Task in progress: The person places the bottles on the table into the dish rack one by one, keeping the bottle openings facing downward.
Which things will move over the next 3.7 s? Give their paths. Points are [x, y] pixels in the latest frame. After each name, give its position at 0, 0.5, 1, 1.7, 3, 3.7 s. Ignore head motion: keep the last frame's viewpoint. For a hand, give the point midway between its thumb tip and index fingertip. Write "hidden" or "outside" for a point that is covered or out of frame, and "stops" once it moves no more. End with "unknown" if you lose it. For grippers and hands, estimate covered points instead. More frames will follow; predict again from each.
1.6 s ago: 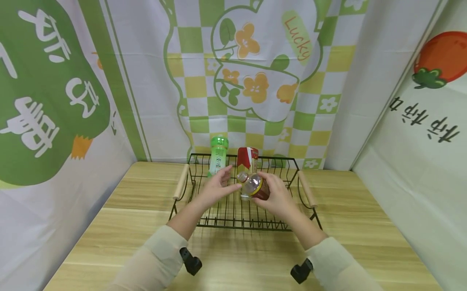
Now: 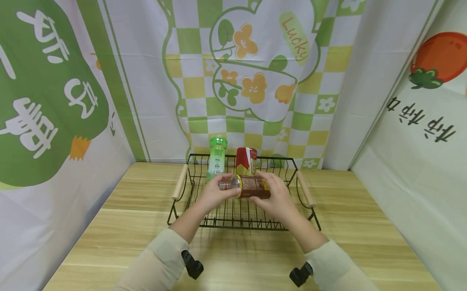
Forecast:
clear bottle with brown label: [248, 187] [243, 173] [246, 171] [249, 171] [273, 163] [276, 172]
left hand: [240, 181] [231, 173] [236, 174] [243, 178] [189, 170] [185, 174]
right hand: [257, 184] [264, 184] [260, 181] [260, 172] [282, 161] [283, 168]

